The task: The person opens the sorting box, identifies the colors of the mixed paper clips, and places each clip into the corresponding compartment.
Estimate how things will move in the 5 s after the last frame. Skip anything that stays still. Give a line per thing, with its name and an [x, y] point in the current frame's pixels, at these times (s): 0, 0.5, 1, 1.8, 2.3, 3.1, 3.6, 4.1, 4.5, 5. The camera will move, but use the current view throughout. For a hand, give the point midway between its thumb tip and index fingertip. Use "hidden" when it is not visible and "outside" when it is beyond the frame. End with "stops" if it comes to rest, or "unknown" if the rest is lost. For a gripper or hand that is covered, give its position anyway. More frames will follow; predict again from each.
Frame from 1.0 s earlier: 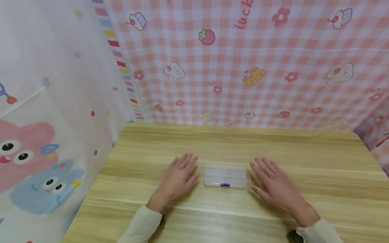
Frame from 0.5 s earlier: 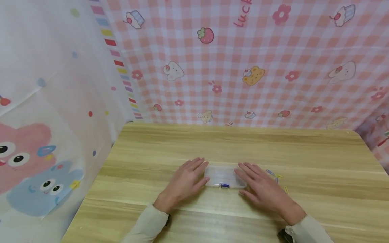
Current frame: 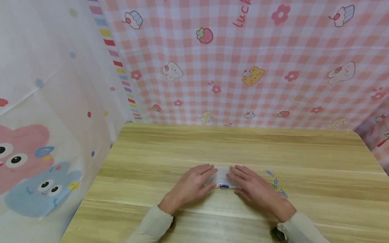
right hand: [228, 180] [229, 178] [230, 178] [223, 182] [223, 180] [227, 181] [236, 178] [240, 177] stops

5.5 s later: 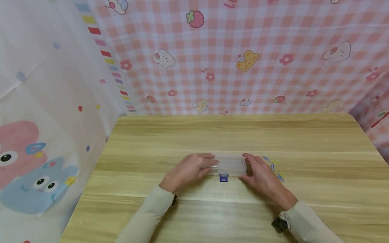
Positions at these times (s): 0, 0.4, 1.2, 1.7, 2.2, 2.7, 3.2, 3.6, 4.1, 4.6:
left hand: [214, 164] [213, 158] [210, 145] [210, 144] [210, 155] [211, 162] stops
right hand: [239, 164] [240, 164] [237, 163] [237, 163] [237, 163] [236, 163] [241, 161] [265, 154] [272, 159] [271, 160]

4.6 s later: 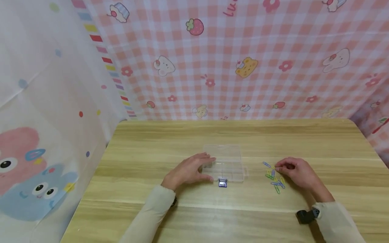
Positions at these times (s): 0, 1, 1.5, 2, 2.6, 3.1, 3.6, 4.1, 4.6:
yellow paper clip: [275, 168] [275, 168] [272, 164] [252, 157] [242, 158] [238, 161] [236, 168] stops
right hand: [272, 166] [271, 167] [270, 160] [250, 155] [241, 155] [238, 158] [262, 159] [275, 174] [276, 176]

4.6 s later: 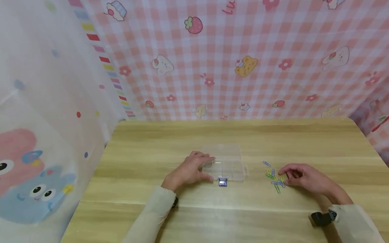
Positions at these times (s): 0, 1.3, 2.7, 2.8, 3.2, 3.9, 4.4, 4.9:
yellow paper clip: [283, 180] [281, 180] [272, 169] [269, 166] [259, 161] [242, 158] [239, 163] [238, 165]
right hand: [277, 176] [277, 176] [268, 167] [266, 165] [255, 159] [241, 157] [239, 158] [260, 162]

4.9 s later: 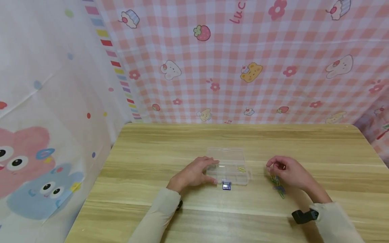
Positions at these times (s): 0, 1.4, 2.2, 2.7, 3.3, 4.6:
yellow paper clip: hidden [279, 181] [279, 180] [279, 179] [278, 178] [261, 165]
right hand: [264, 166] [274, 179] [275, 178] [275, 176] [275, 177] [258, 162]

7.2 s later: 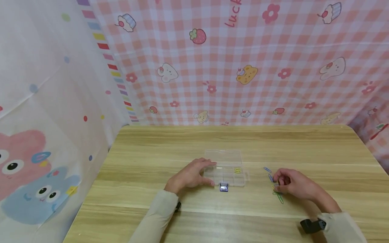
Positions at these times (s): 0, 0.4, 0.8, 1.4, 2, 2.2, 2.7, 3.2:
yellow paper clip: [274, 184] [273, 185] [271, 184] [269, 180] [266, 171] [261, 167] [247, 164] [241, 164]
right hand: [268, 183] [268, 185] [267, 184] [266, 176] [262, 169] [258, 166] [246, 164] [240, 162]

